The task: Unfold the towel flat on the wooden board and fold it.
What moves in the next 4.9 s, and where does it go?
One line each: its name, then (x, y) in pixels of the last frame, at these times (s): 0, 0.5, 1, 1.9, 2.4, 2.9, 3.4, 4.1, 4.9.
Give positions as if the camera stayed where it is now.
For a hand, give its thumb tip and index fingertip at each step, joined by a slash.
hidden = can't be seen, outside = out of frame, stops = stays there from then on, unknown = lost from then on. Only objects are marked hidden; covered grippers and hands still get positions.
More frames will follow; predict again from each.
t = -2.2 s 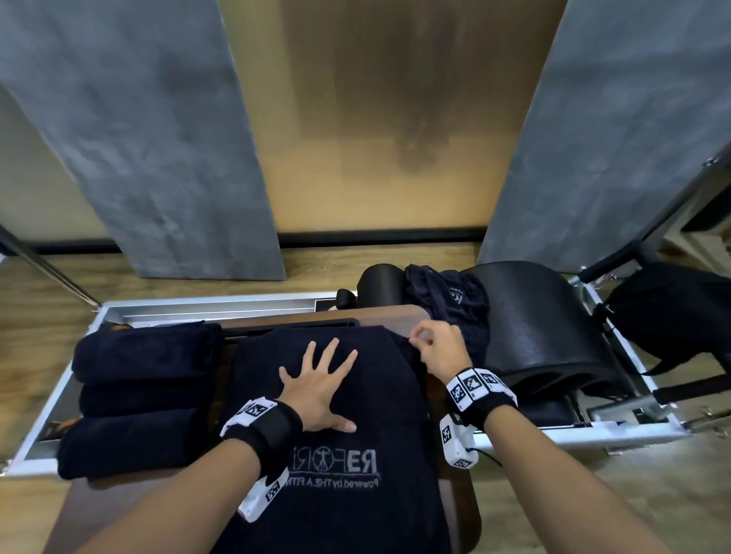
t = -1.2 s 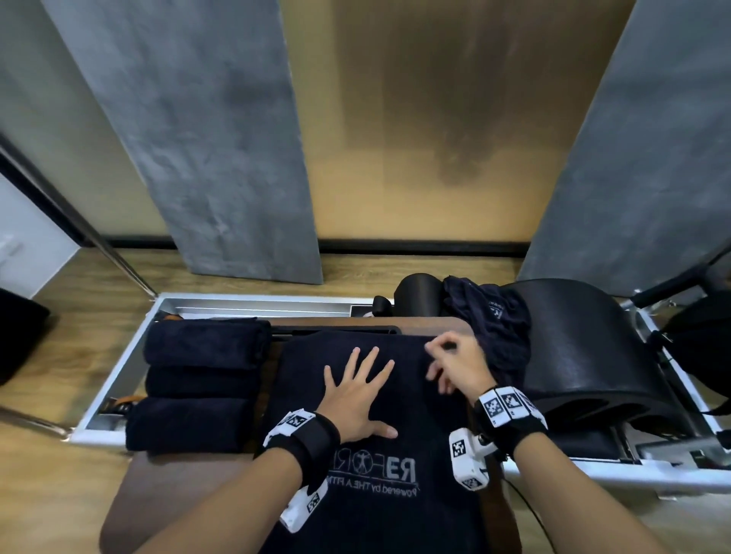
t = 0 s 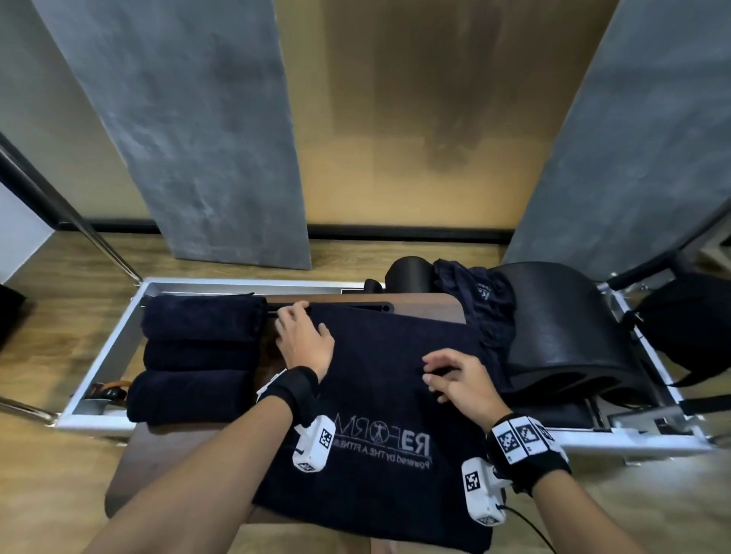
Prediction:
navy towel with white logo: (377, 417) (379, 420) (374, 426) (384, 368) (391, 360) (383, 376) (355, 405) (352, 419) (353, 403)
left hand: (320, 328)/(309, 311) (352, 490)/(334, 472) (323, 531)/(326, 490) (317, 323)/(318, 313) (330, 313)/(324, 302) (362, 373)/(358, 379) (340, 461)/(335, 410) (306, 491)/(312, 490) (329, 484)/(319, 467)
right hand: (427, 378)/(425, 365) (422, 519)/(425, 463) (445, 543)/(433, 477) (477, 346)/(476, 339) (479, 330)/(481, 325) (436, 391)/(429, 393) (373, 510)/(353, 487) (373, 516)/(374, 491) (396, 464)/(379, 463)

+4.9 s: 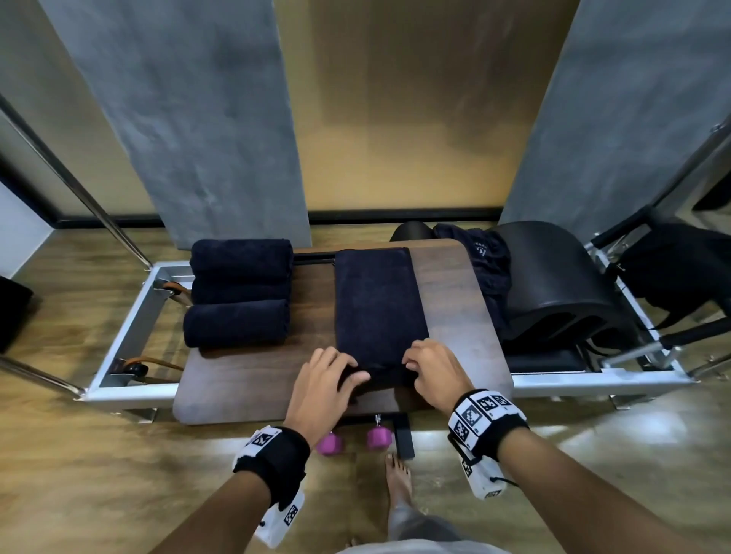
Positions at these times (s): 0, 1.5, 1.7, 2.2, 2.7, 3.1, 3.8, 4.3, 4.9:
navy towel with white logo: (380, 318) (378, 308) (377, 306) (376, 310) (373, 313) (373, 300) (378, 287) (369, 261) (247, 290)
left hand: (367, 377)/(356, 370) (359, 329)/(362, 333) (361, 326)/(358, 329) (353, 324)/(353, 311) (353, 307)/(347, 290) (352, 271)/(341, 280) (350, 244)/(338, 272) (328, 228)/(319, 223) (180, 260)/(182, 269)
right hand: (420, 366)/(405, 368) (389, 355)/(389, 332) (399, 342)/(387, 329) (383, 333)/(387, 311) (393, 299)/(385, 297) (389, 300)/(387, 272) (401, 252)/(413, 264) (388, 238)/(393, 234) (257, 270)/(275, 264)

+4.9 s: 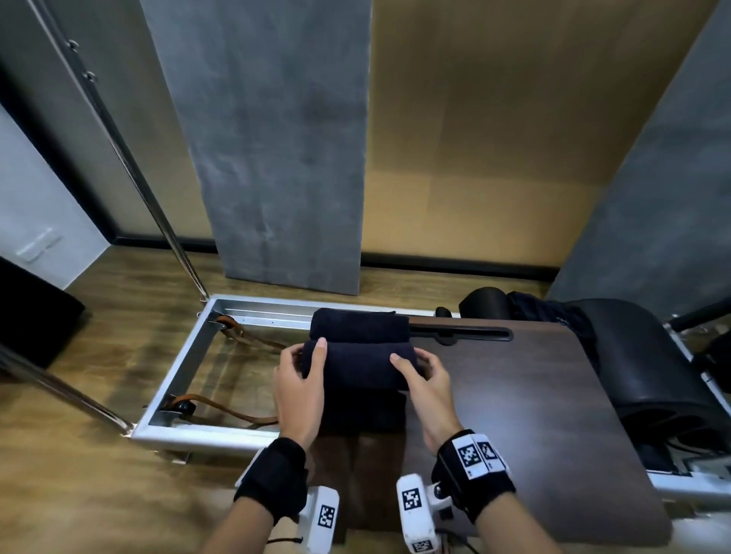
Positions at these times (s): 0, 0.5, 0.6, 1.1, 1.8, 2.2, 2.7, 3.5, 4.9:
navy towel with white logo: (359, 366) (360, 368) (360, 368) (342, 363) stops
navy towel with white logo: (554, 314) (554, 314) (554, 314) (554, 314) (554, 314) (554, 314) (554, 314) (560, 331) outside
left hand: (322, 342)/(312, 345) (308, 358)/(319, 350) (309, 356)/(315, 349) (429, 369)/(435, 374) outside (708, 391)/(714, 398) (628, 369)/(619, 365) (592, 362)/(586, 358) outside
right hand: (395, 358)/(406, 349) (393, 362)/(390, 364) (393, 362)/(390, 364) (488, 377)/(477, 380) outside (729, 410)/(718, 415) (635, 376)/(618, 374) (586, 367)/(572, 362) outside

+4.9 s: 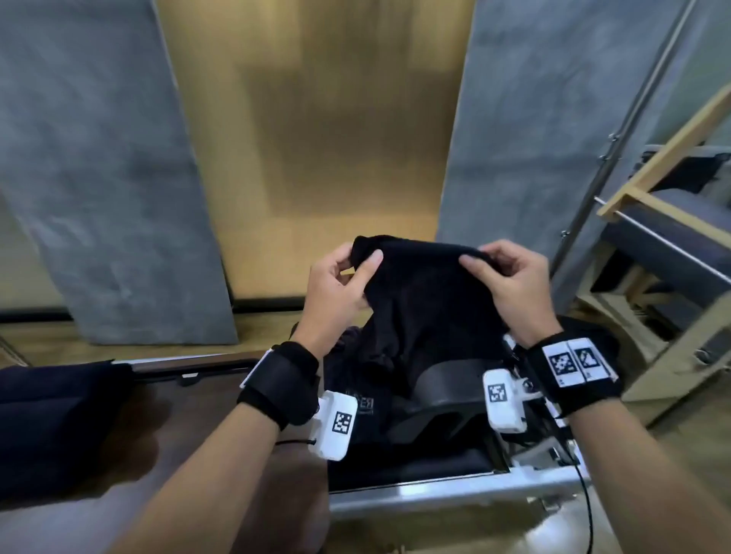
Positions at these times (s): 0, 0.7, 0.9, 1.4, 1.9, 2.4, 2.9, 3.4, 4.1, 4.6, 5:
navy towel with white logo: (423, 314) outside outside outside outside (207, 445) (227, 432) (203, 468) (186, 485) (189, 482) (201, 475)
left hand: (376, 259)/(383, 258) (195, 424)/(201, 447) (102, 502)/(113, 509) outside outside (134, 358)/(139, 362) (169, 362)/(160, 353) (148, 436)/(152, 437) (100, 550)/outside (174, 400)/(175, 392) (136, 501)/(124, 499)
right hand: (464, 259)/(473, 267) (417, 459)/(441, 457) (409, 486)/(406, 492) (290, 489)/(292, 494) (255, 406)/(262, 409) (297, 339)/(301, 340) (299, 347)/(302, 336) (263, 414)/(262, 410) (271, 528)/(272, 536) (234, 386)/(236, 382) (263, 484)/(278, 475)

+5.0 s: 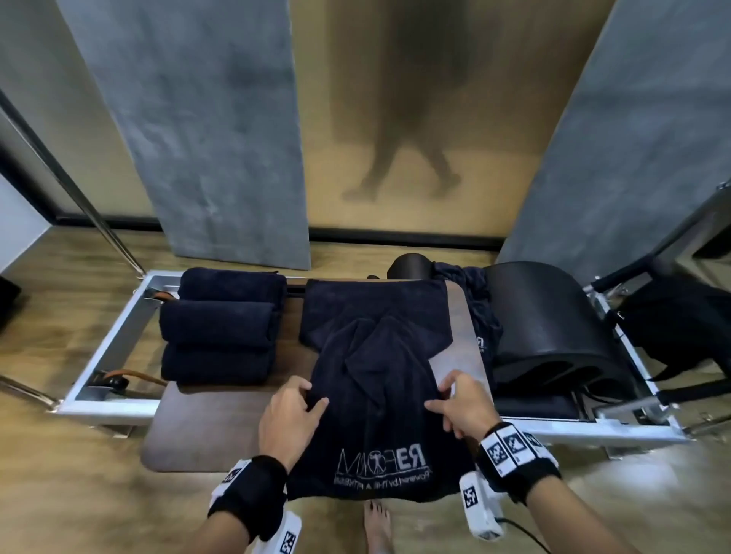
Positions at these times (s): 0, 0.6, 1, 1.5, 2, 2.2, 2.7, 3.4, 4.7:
navy towel with white logo: (377, 386) (372, 375) (372, 382) (376, 356) (382, 323) (383, 321) (383, 330) (388, 306) (400, 311)
left hand: (323, 399)/(313, 396) (335, 417)/(327, 407) (316, 474)/(312, 466) (298, 375)/(303, 373) (312, 269)/(314, 270) (316, 269)/(316, 272) (314, 287)/(317, 284) (317, 253)/(317, 248) (234, 236)/(231, 231)
right hand: (430, 402)/(444, 396) (436, 406)/(437, 399) (426, 469)/(426, 435) (470, 411)/(459, 404) (464, 269)/(465, 266) (449, 269)/(449, 267) (432, 284)/(432, 277) (470, 261)/(471, 257) (549, 243)/(547, 242)

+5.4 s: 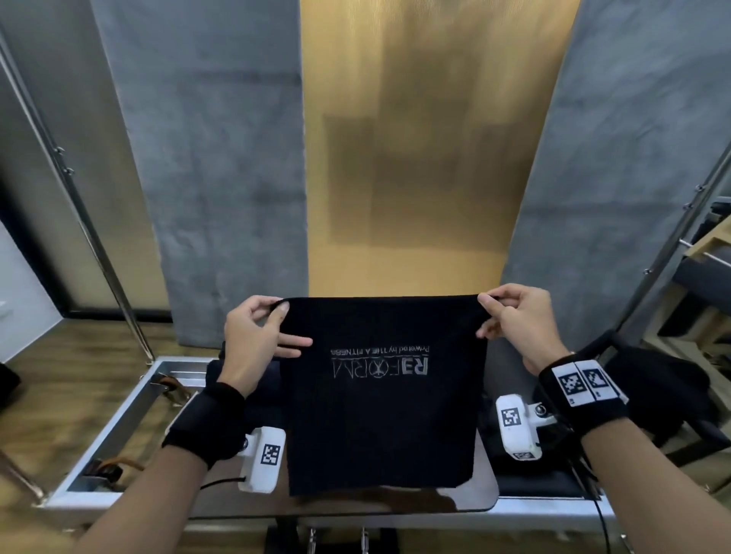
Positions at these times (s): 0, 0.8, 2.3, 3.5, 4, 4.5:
navy towel with white logo: (383, 391) (380, 407) (386, 438) (376, 432) (383, 399) (384, 391)
left hand: (285, 305)/(284, 306) (302, 437)/(308, 457) (375, 424)/(355, 374) (314, 500)/(324, 500) (323, 380)/(327, 377) (329, 361)/(330, 357)
right hand: (481, 297)/(482, 304) (468, 439)/(463, 445) (438, 364)/(441, 369) (448, 510)/(423, 485) (437, 386)/(437, 381) (423, 360)/(425, 356)

